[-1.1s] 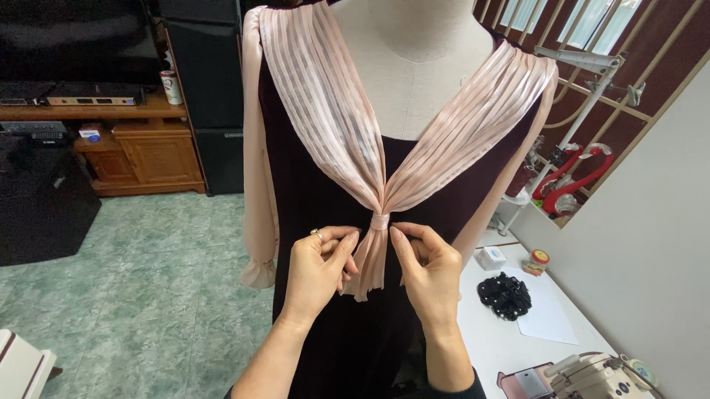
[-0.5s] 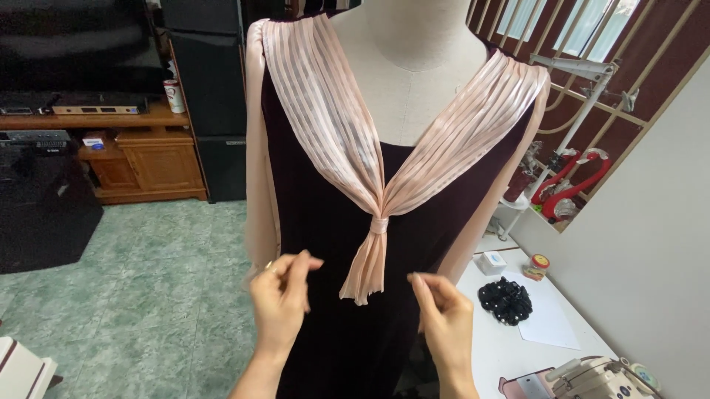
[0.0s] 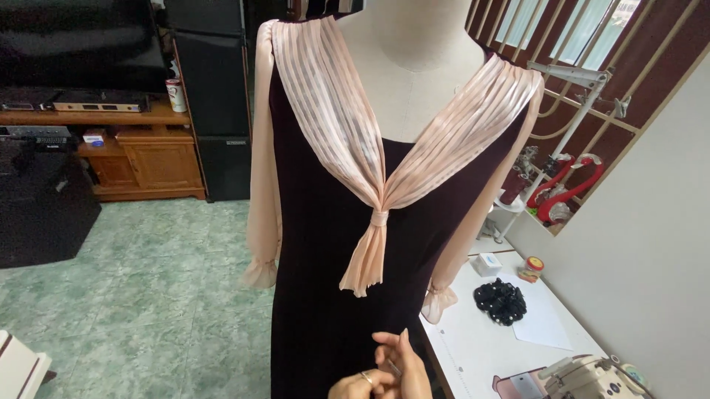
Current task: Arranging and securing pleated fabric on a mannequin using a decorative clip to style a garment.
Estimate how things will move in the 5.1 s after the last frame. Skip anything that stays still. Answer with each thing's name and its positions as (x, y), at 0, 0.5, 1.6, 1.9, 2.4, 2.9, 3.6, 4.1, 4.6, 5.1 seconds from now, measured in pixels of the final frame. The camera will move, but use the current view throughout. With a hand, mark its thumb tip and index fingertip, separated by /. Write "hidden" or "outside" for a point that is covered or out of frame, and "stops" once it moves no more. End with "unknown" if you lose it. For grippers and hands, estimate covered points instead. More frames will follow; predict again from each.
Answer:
small silver rhinestone clip: hidden hidden (357, 270) (359, 268) (188, 251) (193, 260) (328, 266) (363, 268) (371, 268) (374, 267)
left hand: (388, 392)/(396, 384) (393, 381)/(385, 369) (351, 267)/(356, 263) (350, 266)/(355, 261) (184, 255)/(185, 258) (181, 265)/(189, 259) (318, 263)/(325, 256) (357, 265)/(360, 261) (365, 266)/(367, 259) (367, 264)/(370, 259)
right hand: (404, 330)/(373, 339) (405, 333)/(365, 342) (376, 243)/(377, 244) (377, 241)/(379, 243) (514, 288)/(502, 286) (536, 313)/(523, 315) (436, 288)/(432, 283) (388, 260)/(393, 250) (384, 257)/(388, 250) (399, 241)/(400, 234)

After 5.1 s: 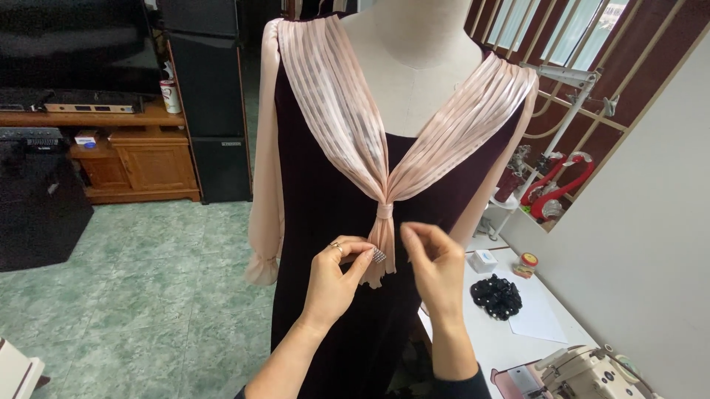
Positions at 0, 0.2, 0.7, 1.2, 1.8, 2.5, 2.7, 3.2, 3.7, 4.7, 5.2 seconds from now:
left hand: (372, 252)/(375, 247) (370, 251)/(372, 246) (373, 250)/(376, 246) (376, 249)/(378, 245) (377, 248)/(379, 243) (374, 247)/(376, 243) (370, 247)/(373, 242) (365, 245)/(367, 240) (359, 247)/(364, 246) (358, 250)/(363, 249) (356, 253)/(362, 251)
right hand: (403, 229)/(403, 223) (452, 195)/(447, 188) (541, 120)/(529, 117) (506, 131)/(491, 124) (496, 132)/(480, 130) (498, 132)/(485, 126) (504, 138)/(491, 132) (512, 178)/(497, 175) (404, 227)/(402, 224) (383, 224)/(381, 232) (386, 223)/(384, 232)

